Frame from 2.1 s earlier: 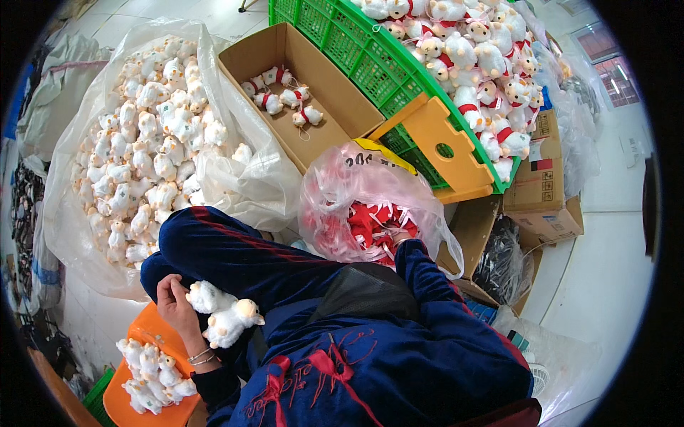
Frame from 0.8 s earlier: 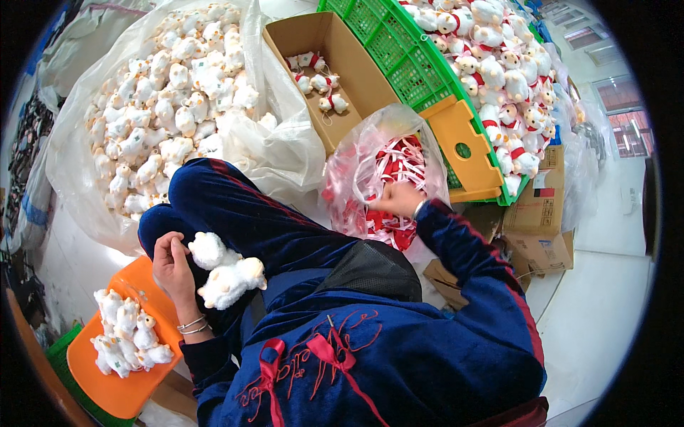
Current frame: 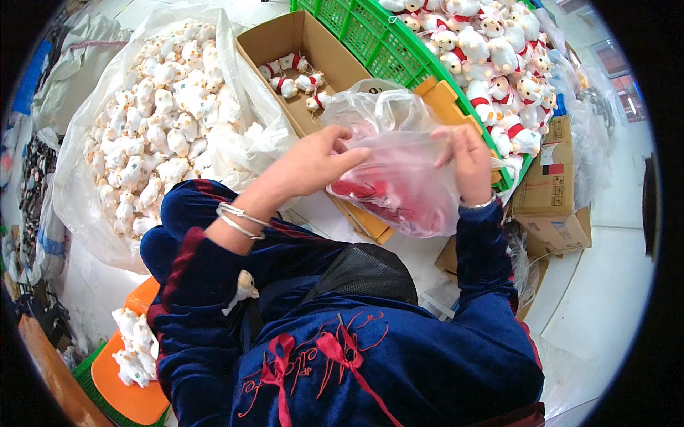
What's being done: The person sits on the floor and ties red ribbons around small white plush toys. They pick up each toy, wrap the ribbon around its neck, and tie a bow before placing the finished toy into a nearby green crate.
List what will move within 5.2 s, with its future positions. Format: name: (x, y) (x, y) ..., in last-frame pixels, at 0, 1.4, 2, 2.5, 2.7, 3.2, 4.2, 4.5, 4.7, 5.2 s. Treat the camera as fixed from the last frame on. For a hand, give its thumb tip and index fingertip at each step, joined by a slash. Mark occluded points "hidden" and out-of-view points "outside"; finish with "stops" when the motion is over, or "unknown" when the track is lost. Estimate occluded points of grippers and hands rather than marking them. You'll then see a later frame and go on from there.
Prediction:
clear plastic bag of red capes and ribbons: (393, 165) (373, 173) (379, 175) (379, 178) (377, 180) (315, 160) stops
red cape with pale pink ribbon ties: hidden hidden hidden hidden hidden hidden (226, 276) (242, 261) (238, 263) (164, 267)
bunch of red capes with ribbons: hidden (385, 168) (392, 162) (405, 158) (406, 157) (436, 137) (251, 296) (263, 289) stops
left hand: (362, 156)/(345, 139) (304, 106)/(298, 111) (291, 105)/(289, 103) (295, 100)/(293, 98) (273, 105)/(271, 104) (162, 172)/(168, 167) (237, 315)/(228, 306) (262, 313)/(252, 305) (241, 313)/(238, 312) (151, 254)/(155, 245)
right hand: (453, 132)/(442, 139) (382, 157)/(396, 148) (394, 174)/(385, 157) (424, 160)/(418, 151) (423, 165)/(422, 149) (449, 139)/(442, 130) (250, 260)/(243, 256) (257, 244)/(250, 238) (255, 237)/(251, 232) (157, 230)/(149, 220)

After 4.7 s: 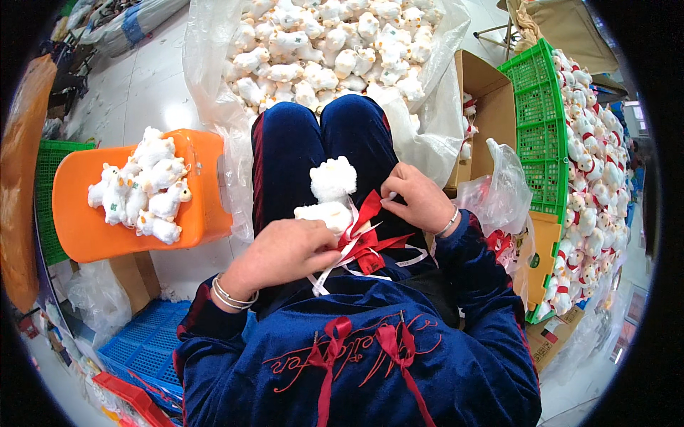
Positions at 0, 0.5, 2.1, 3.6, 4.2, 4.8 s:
small white plush alpaca: (333, 179) (333, 179) (339, 167) (354, 160) (353, 158) (331, 141)
red cape with pale pink ribbon ties: (367, 211) (337, 154) (313, 136) (323, 151) (324, 146) (313, 140)
left hand: (339, 256)/(327, 251) (340, 130)/(348, 127) (329, 147)/(341, 152) (328, 166)/(331, 140) (316, 151)/(323, 144) (313, 146)/(314, 146)
right hand: (388, 203)/(391, 197) (385, 124)/(375, 106) (345, 161)/(335, 151) (353, 186)/(343, 140) (355, 180)/(347, 140) (327, 160)/(330, 135)

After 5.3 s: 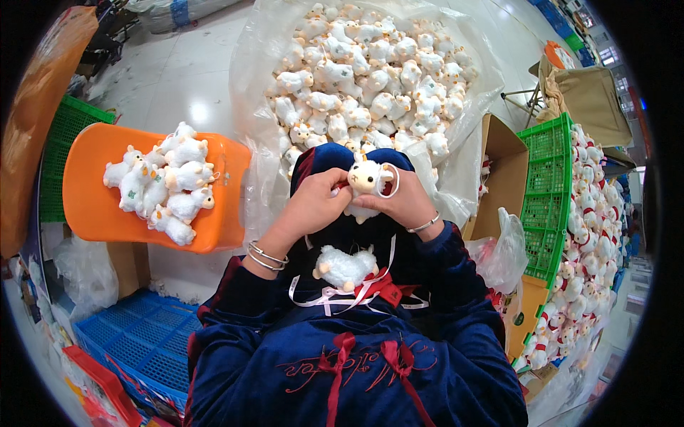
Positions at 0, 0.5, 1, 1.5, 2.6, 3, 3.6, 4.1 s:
red cape with pale pink ribbon ties: (344, 188) (373, 189) (357, 183) (365, 177) (371, 179) (372, 175) (371, 163) (375, 156)
left hand: (352, 189)/(350, 182) (366, 198)/(355, 186) (362, 182)/(349, 177) (370, 182)/(346, 181) (369, 183)/(356, 183) (371, 177)/(365, 175) (378, 172)/(375, 170) (380, 165)/(377, 162)
right hand: (356, 200)/(366, 179) (373, 196)/(378, 187) (379, 190)/(383, 185) (381, 171)/(380, 172) (387, 182)/(391, 175) (382, 180)/(385, 175) (379, 174)/(380, 169) (381, 157)/(381, 154)

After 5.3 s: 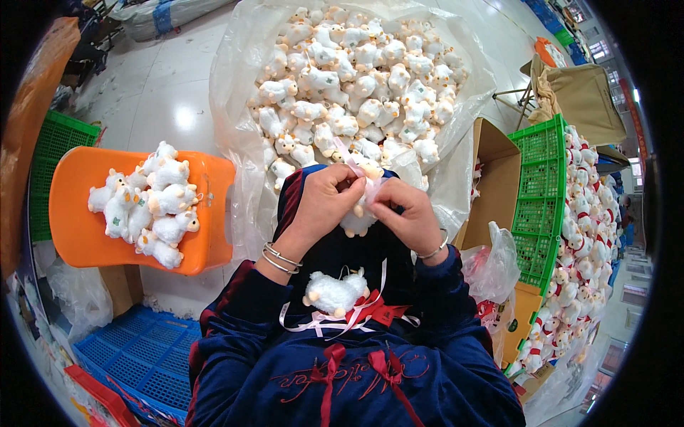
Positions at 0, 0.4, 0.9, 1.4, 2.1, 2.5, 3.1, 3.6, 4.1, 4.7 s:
small white plush alpaca: (361, 200) (363, 197) (360, 189) (365, 186) (365, 197) (363, 197) (363, 196) (359, 207) stops
red cape with pale pink ribbon ties: (364, 181) (367, 184) (363, 202) (366, 197) (360, 188) (357, 190) (354, 192) (369, 200) (366, 193) (372, 191)
left hand: (363, 182)/(362, 180) (364, 182)/(364, 177) (369, 188)/(370, 183) (371, 189)/(371, 183) (361, 192)/(360, 184) (357, 193)/(359, 185) (352, 192)/(353, 185) (354, 205)/(360, 204) (364, 196)/(362, 193) (371, 192)/(370, 189)
right hand: (374, 201)/(373, 198) (372, 186)/(376, 189) (370, 185)/(369, 178) (382, 178)/(389, 186) (377, 181)/(373, 184) (372, 181)/(375, 182) (375, 178)/(378, 183) (363, 200)/(367, 188) (369, 189)/(373, 185) (376, 184)/(374, 185)

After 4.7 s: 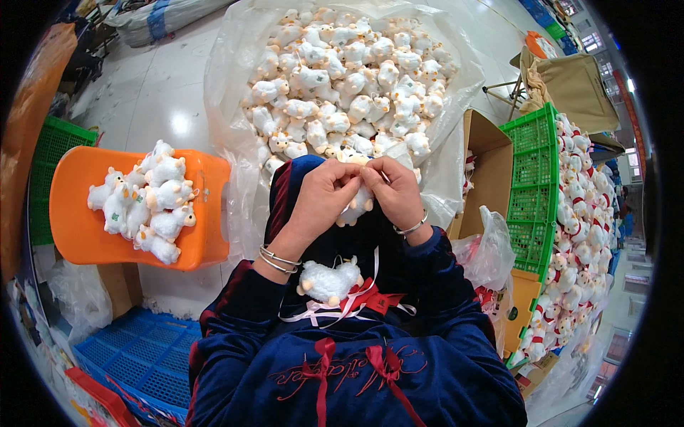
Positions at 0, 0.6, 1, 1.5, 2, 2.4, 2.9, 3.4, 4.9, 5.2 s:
red cape with pale pink ribbon ties: (360, 179) (365, 179) (362, 177) (365, 182) (360, 190) (358, 194) (360, 189) (362, 187) (369, 191) (368, 186)
right hand: (364, 172)/(362, 174) (376, 176)/(374, 194) (369, 177)/(372, 175) (378, 180)/(379, 184) (370, 203)/(372, 201) (363, 194)/(366, 193) (366, 182)/(366, 184) (367, 176)/(367, 174) stops

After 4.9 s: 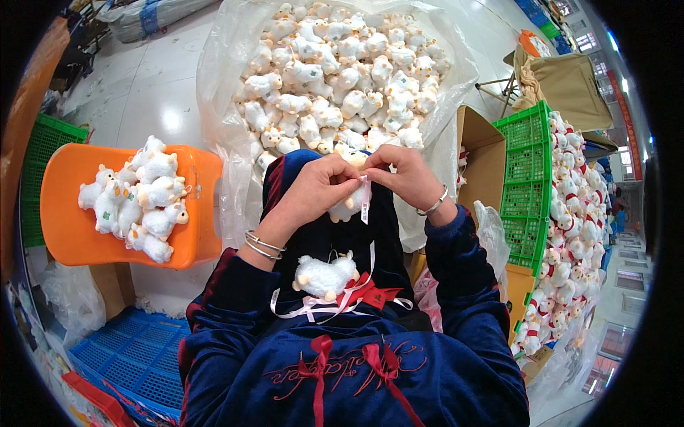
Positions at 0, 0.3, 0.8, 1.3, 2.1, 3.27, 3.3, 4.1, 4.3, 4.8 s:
red cape with pale pink ribbon ties: (364, 186) (364, 181) (366, 185) (356, 191) (354, 188) (353, 194) (353, 195) (353, 191) (353, 191) (359, 191)
left hand: (360, 183)/(358, 183) (357, 184)/(355, 183) (361, 186)/(356, 184) (361, 178)/(355, 179) (358, 180)/(356, 182) (354, 183)/(352, 185) (354, 184)/(352, 185) (352, 184)/(348, 179) (351, 182)/(345, 178) (350, 184)/(342, 183)

